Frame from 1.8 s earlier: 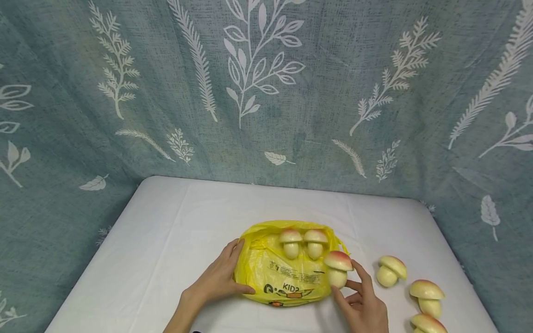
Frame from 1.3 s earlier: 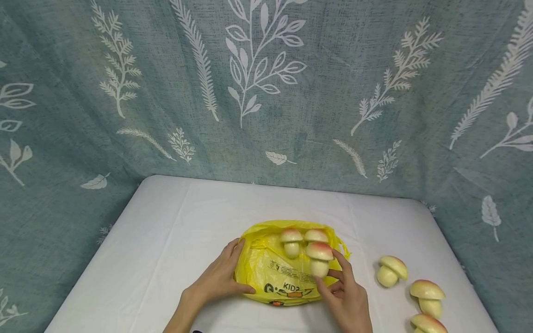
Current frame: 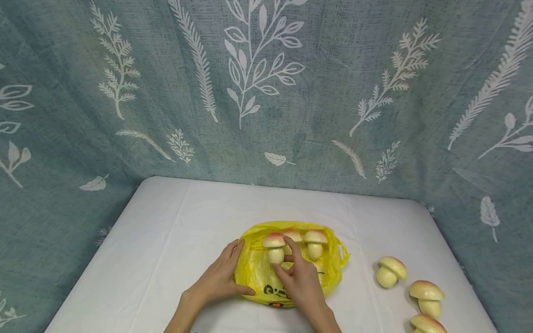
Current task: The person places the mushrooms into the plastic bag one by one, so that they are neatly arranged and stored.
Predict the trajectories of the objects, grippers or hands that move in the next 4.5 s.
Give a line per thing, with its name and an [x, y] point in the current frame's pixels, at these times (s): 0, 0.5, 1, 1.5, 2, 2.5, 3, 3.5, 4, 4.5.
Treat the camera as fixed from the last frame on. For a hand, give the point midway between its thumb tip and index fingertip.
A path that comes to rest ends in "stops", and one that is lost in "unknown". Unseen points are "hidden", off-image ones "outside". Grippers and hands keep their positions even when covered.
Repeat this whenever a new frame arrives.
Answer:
cream mushroom with a red-tipped cap: [275, 246] [265, 245] stops
right hand: [284, 247] [274, 244] [272, 242] [273, 243] [273, 243] [275, 243] [279, 244] [287, 245] [304, 248] [328, 256]

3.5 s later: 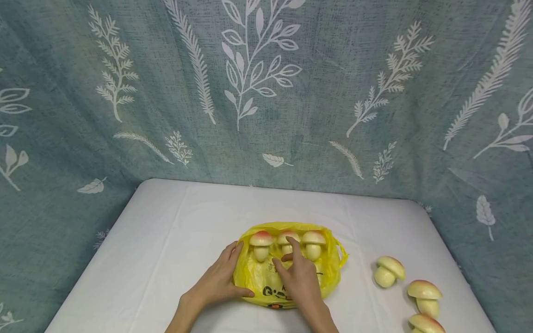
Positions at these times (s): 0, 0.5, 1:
right hand: [285, 245] [302, 249] [326, 256]

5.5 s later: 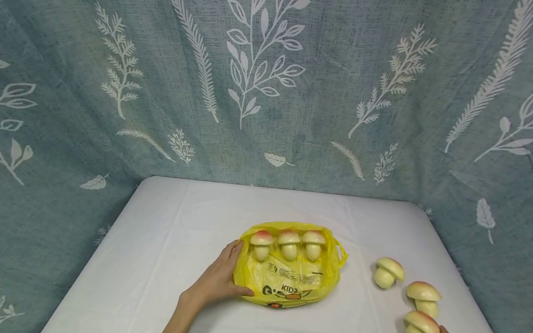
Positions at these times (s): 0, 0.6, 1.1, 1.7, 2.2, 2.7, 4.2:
cream mushroom with a red-tipped cap: hidden hidden [389, 310] [358, 289] [339, 273] [323, 263] [311, 270]

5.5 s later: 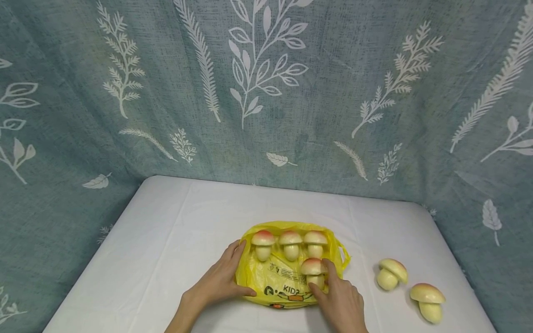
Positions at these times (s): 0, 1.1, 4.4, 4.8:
right hand: [320, 267] [344, 267] [434, 300] [430, 293]

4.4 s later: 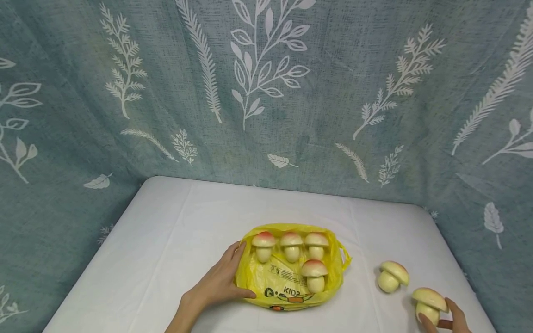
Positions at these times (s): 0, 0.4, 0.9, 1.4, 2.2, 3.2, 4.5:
cream mushroom with a red-tipped cap: [429, 306] [424, 299] [409, 291] [387, 282] [337, 276] [295, 274] [291, 278]
right hand: [435, 303] [432, 296] [421, 287] [394, 278] [344, 272] [302, 270] [297, 274]

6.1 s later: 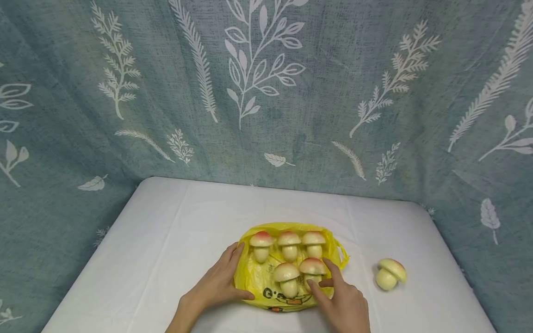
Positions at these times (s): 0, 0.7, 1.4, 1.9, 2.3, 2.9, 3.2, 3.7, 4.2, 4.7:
cream mushroom with a red-tipped cap: [389, 274] [389, 274] [389, 274] [389, 274] [389, 274] [388, 274] [386, 271] [377, 266] [358, 262] [334, 259]
right hand: [320, 265] [387, 260] [395, 262] [393, 266] [393, 266] [393, 266] [392, 264] [382, 261] [363, 255] [338, 253]

